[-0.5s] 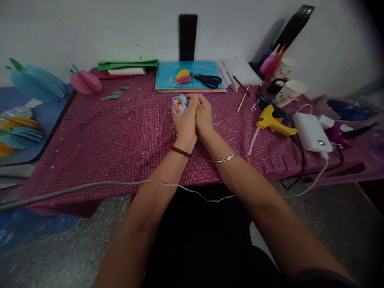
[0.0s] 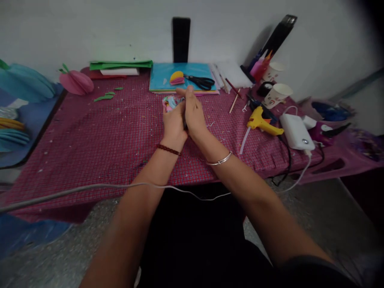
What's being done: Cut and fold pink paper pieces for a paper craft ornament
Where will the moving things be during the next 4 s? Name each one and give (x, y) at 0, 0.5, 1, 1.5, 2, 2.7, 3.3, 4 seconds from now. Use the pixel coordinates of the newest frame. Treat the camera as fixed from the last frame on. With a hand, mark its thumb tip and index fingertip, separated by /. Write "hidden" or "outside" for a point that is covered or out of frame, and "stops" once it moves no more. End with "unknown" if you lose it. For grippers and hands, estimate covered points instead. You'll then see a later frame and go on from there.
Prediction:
bunch of blue, pink and yellow paper scraps: (173, 106) (134, 116) (130, 115) (131, 115) (131, 115) (129, 115) (141, 119) (144, 117)
pile of tiny colourful paper shreds: hidden (185, 122) (185, 122) (185, 125) (187, 125) (181, 125) (170, 127) (170, 127)
left hand: (185, 97)/(183, 97) (144, 110)/(137, 106) (140, 111)/(135, 108) (142, 111)/(139, 110) (141, 110)/(136, 109) (141, 110)/(133, 108) (149, 110)/(144, 111) (155, 110)/(146, 108)
right hand: (190, 85)/(173, 90) (192, 137)/(196, 136) (190, 121)/(185, 115) (188, 121)/(185, 122) (193, 128)/(190, 119) (187, 125)/(182, 128) (148, 111)/(149, 107) (146, 101)/(140, 101)

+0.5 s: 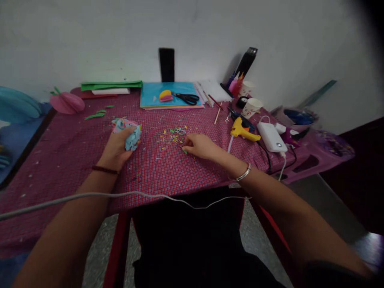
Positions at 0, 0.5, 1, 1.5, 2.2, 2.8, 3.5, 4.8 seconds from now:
bunch of blue, pink and yellow paper scraps: (128, 133) (124, 132) (125, 132) (125, 132) (123, 132) (134, 135) (136, 132) (124, 130)
pile of tiny colourful paper shreds: (175, 135) (176, 134) (176, 137) (178, 138) (172, 137) (162, 141) stops
left hand: (137, 126)/(130, 124) (133, 128)/(128, 126) (136, 128)/(133, 127) (135, 127)/(129, 126) (134, 127)/(127, 126) (142, 127)/(137, 127) (147, 126)/(138, 125) (132, 127)/(123, 123)
right hand: (183, 148)/(186, 147) (180, 134)/(175, 128) (178, 134)/(175, 134) (183, 140)/(180, 132) (178, 137)/(173, 140) (141, 127)/(141, 124) (139, 119)/(133, 119) (183, 138)/(179, 140)

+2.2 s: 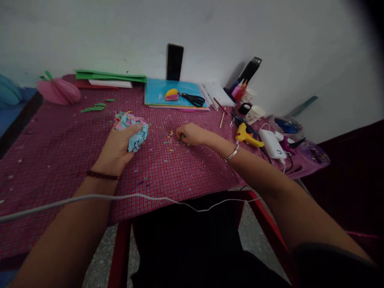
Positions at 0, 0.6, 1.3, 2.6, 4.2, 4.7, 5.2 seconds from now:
bunch of blue, pink and yellow paper scraps: (132, 130) (143, 134) (144, 131) (132, 129) hidden (128, 128) (129, 128)
pile of tiny colourful paper shreds: (179, 138) (171, 142) (171, 142) (171, 142) (171, 142) (171, 143) (167, 143)
left hand: (145, 126)/(137, 124) (153, 126)/(146, 126) (157, 125)/(147, 123) (143, 125)/(132, 120) unknown
right hand: (185, 139)/(181, 142) (151, 126)/(152, 122) (149, 117)/(141, 116) (191, 140)/(187, 142) (174, 136)/(169, 136) (175, 140)/(169, 142) (174, 143)/(170, 146)

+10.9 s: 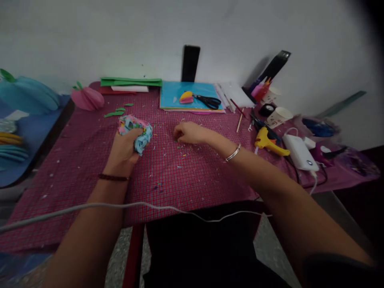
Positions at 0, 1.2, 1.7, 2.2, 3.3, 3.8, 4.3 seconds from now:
bunch of blue, pink and yellow paper scraps: (136, 132) (177, 108) (198, 107) (209, 109) (214, 101) (213, 106) (211, 111)
left hand: (145, 130)/(138, 128) (191, 103)/(180, 100) unknown
right hand: (181, 140)/(176, 141) (188, 105)/(182, 102) (204, 90)/(196, 83) (205, 84)/(204, 95) (208, 86)/(207, 82) (203, 88)/(205, 89) (209, 92)/(209, 99)

